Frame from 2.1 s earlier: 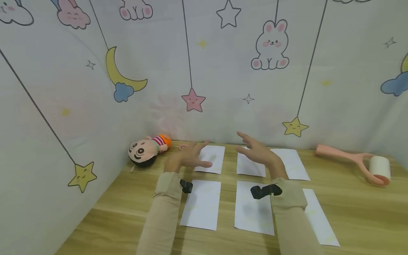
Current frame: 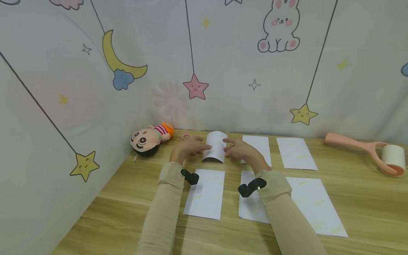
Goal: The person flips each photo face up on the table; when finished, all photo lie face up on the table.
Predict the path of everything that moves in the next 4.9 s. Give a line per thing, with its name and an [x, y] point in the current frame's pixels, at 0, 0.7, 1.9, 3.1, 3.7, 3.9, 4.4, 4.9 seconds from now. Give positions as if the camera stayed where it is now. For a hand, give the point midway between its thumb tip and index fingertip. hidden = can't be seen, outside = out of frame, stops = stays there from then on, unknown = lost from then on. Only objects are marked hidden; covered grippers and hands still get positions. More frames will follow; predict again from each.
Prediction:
sunset photo: [215, 147] [216, 146] [217, 140] [225, 142] [219, 148] stops
left hand: [204, 142] [208, 149] [206, 133] [213, 141] [210, 146] [208, 147] [210, 149] [212, 151]
right hand: [221, 147] [220, 147] [218, 144] [224, 136] [223, 142] [224, 142] [223, 142] [227, 148]

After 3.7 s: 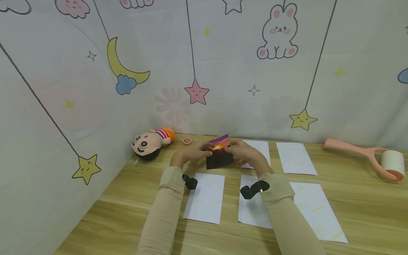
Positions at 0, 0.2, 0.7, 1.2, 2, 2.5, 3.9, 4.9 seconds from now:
left hand: [210, 150] [208, 150] [210, 152] [213, 155] [224, 152] [236, 155] [243, 151] [246, 156]
right hand: [223, 146] [224, 146] [223, 146] [227, 152] [247, 154] [254, 155] [260, 156] [260, 155]

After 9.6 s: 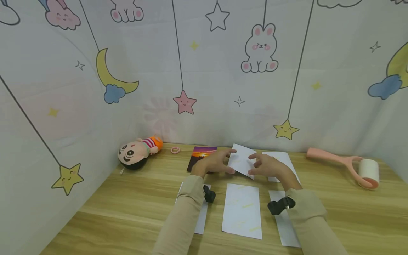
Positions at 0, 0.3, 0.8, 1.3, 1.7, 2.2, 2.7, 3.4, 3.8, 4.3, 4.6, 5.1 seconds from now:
left hand: [232, 161] [232, 159] [232, 153] [232, 149] [233, 150] [235, 149] [238, 151] [239, 152] [240, 162] [238, 167] [236, 171] [235, 172]
right hand: [244, 165] [243, 165] [240, 163] [237, 159] [236, 157] [236, 153] [237, 149] [238, 148] [244, 149] [248, 158] [248, 161] [248, 165]

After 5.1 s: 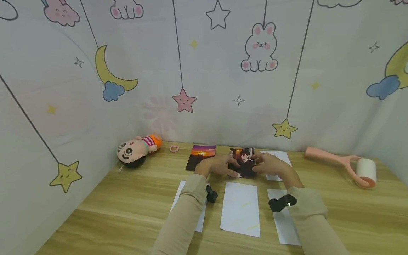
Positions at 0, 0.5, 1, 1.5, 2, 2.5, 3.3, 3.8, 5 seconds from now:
left hand: [234, 171] [235, 171] [235, 170] [241, 163] [253, 156] [261, 158] [263, 163] [264, 168] [268, 169]
right hand: [247, 164] [248, 170] [248, 169] [251, 167] [263, 165] [274, 161] [283, 164] [283, 165] [278, 166]

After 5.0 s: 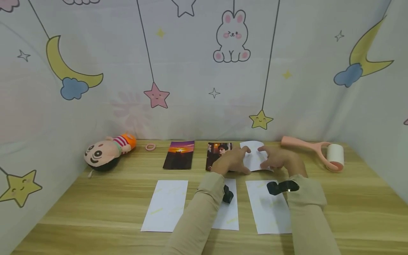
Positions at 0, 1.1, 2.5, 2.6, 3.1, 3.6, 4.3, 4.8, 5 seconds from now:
left hand: [246, 161] [248, 157] [245, 152] [245, 151] [248, 148] [250, 142] [253, 146] [254, 158] [251, 162]
right hand: [255, 158] [253, 159] [252, 155] [251, 155] [252, 145] [252, 140] [253, 136] [257, 137] [261, 139]

